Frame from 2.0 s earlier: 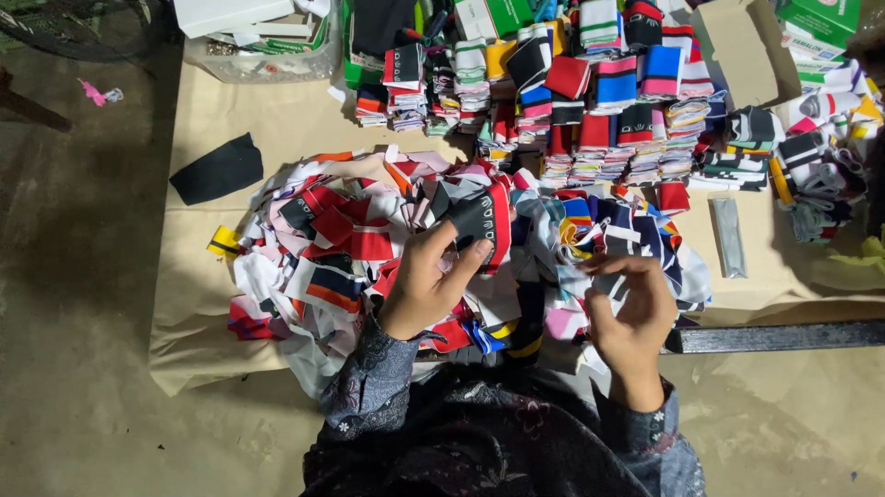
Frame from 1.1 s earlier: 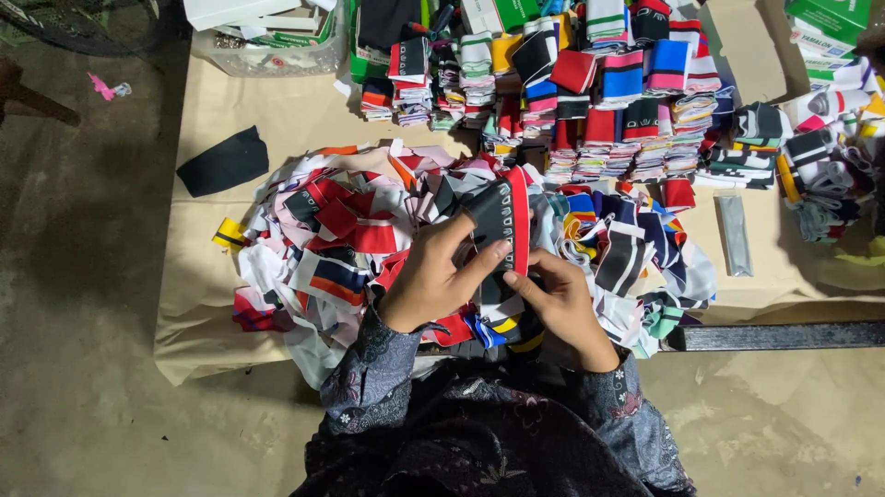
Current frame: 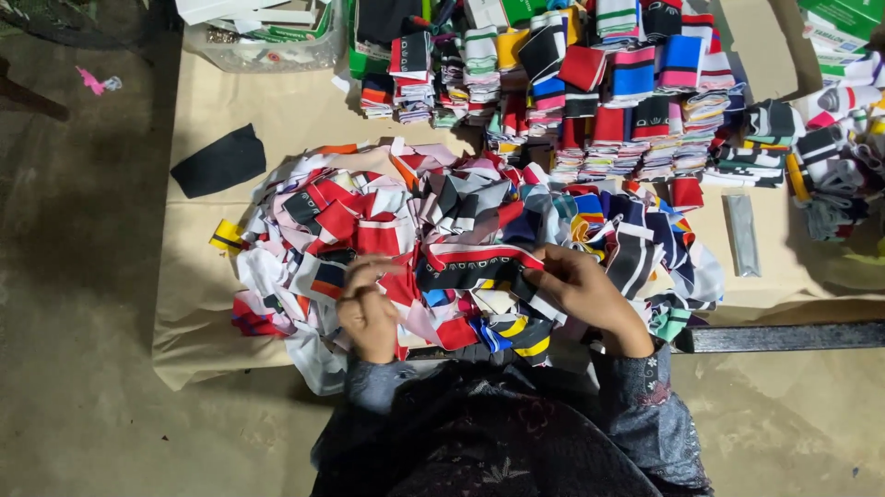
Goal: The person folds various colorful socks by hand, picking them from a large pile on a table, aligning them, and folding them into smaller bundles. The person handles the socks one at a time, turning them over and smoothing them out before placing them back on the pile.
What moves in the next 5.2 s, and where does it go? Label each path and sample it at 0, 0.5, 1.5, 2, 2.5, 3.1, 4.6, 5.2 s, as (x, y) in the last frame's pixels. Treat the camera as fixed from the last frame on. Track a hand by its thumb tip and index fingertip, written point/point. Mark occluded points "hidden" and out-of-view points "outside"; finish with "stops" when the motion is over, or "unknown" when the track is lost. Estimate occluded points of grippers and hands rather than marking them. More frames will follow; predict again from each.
black sock with red and white trim: (477, 265) (562, 274) (580, 279) (569, 277) (582, 284) (568, 282) (553, 287) (567, 291)
left hand: (383, 282)/(406, 317) (543, 265)/(549, 249) (573, 260)/(581, 261) (559, 263)/(564, 262) (586, 274)/(596, 270) (580, 276)/(581, 266) (457, 294)/(446, 298) (471, 290)/(465, 279)
right hand: (532, 278)/(522, 274) (686, 278)/(712, 260) (625, 298)/(611, 270) (581, 275)/(579, 274) (583, 279)/(581, 277) (574, 293)/(569, 292) (679, 264)/(673, 265) (689, 288)/(682, 282)

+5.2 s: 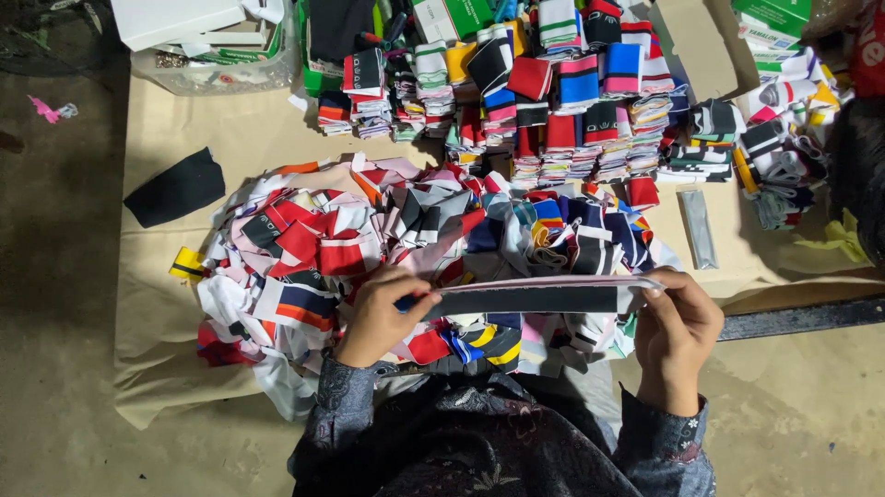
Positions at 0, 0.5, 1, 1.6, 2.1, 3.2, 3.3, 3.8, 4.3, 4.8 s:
black sock with red and white trim: (531, 297) (518, 300) (503, 281) (502, 277) (494, 284) (479, 280) (488, 289) (496, 342) (487, 342) (496, 314)
left hand: (438, 303)/(432, 292) (429, 318)/(421, 296) (404, 274)/(399, 266) (469, 292)/(457, 288) (498, 301)/(491, 295) (484, 304)/(489, 297) (494, 317)/(502, 311) (479, 321)/(484, 318) (459, 321)/(459, 315) (458, 311)/(465, 305)
right hand: (646, 285)/(639, 280) (643, 278)/(637, 276) (620, 275)/(624, 274) (542, 289)/(547, 283) (496, 298)/(496, 295) (552, 313)/(560, 288) (514, 324)/(522, 286) (497, 345)/(500, 345) (491, 352)/(486, 324) (530, 325)/(523, 314)

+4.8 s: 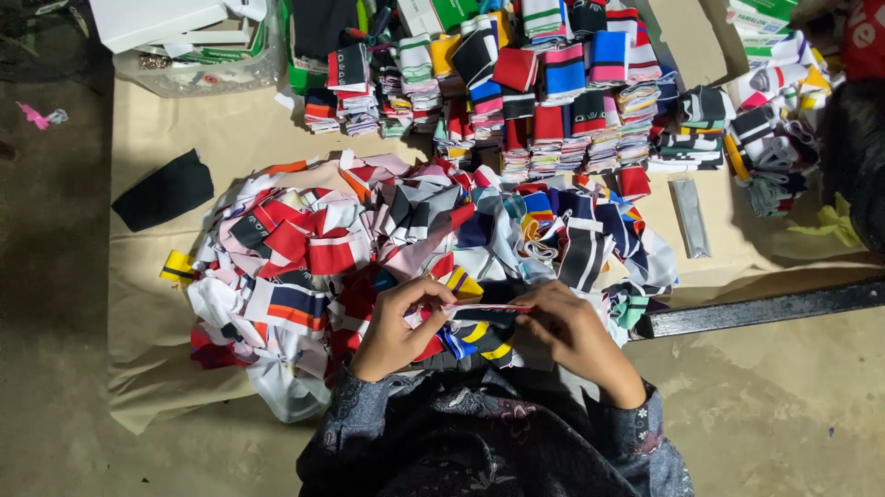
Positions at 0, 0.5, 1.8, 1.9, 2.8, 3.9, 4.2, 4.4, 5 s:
left hand: (448, 310)/(456, 304) (463, 308)/(474, 306) (490, 316)/(490, 320) (485, 316)/(486, 324) (470, 332)/(478, 338) (473, 320)/(479, 300) stops
right hand: (521, 322)/(514, 310) (543, 319)/(532, 301) (489, 334)/(486, 326) (496, 326)/(491, 321) (493, 341)/(498, 334) (495, 328)/(497, 323) (495, 329)/(496, 320) (497, 331)/(497, 315) (498, 330)/(496, 304)

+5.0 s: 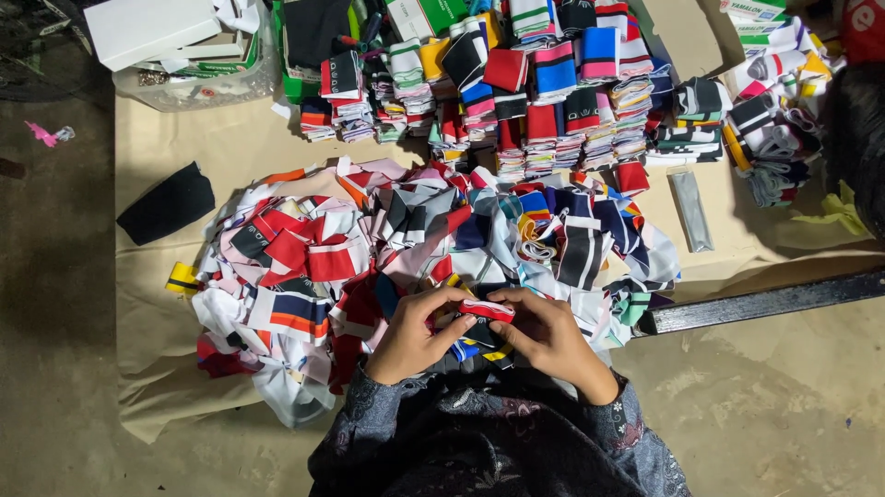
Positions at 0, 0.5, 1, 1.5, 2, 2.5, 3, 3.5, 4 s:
left hand: (469, 319)/(476, 301) (470, 319)/(477, 301) (470, 317)/(476, 302) (470, 316)/(475, 301) (472, 317)/(476, 301) (471, 315)/(475, 302) (473, 316)/(480, 292) (491, 324)/(492, 308) (488, 317)/(486, 300)

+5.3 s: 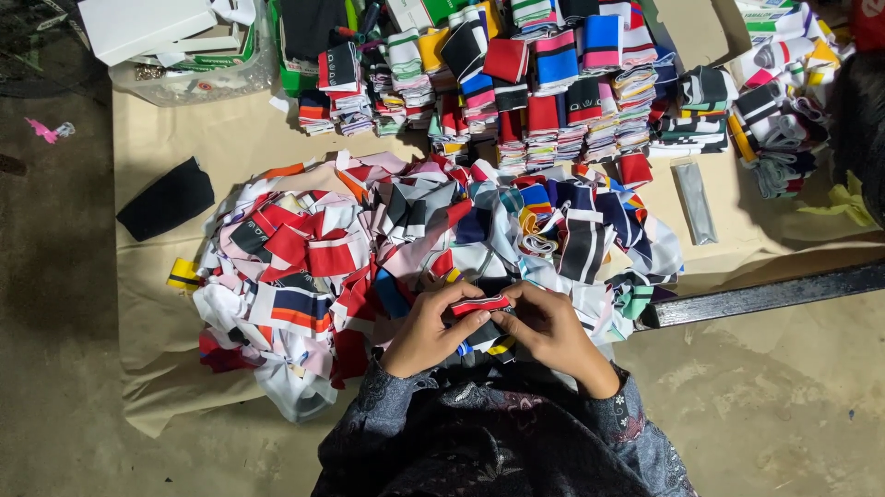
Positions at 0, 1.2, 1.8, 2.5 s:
black sock with red and white trim: (480, 305) (488, 302) (499, 290) (499, 292)
left hand: (488, 314)/(488, 298) (487, 312)/(488, 310) (485, 297)/(487, 267) (487, 296)/(492, 283)
right hand: (493, 315)/(499, 313) (496, 306)/(493, 298) (497, 292)/(495, 292) (496, 295)/(495, 290)

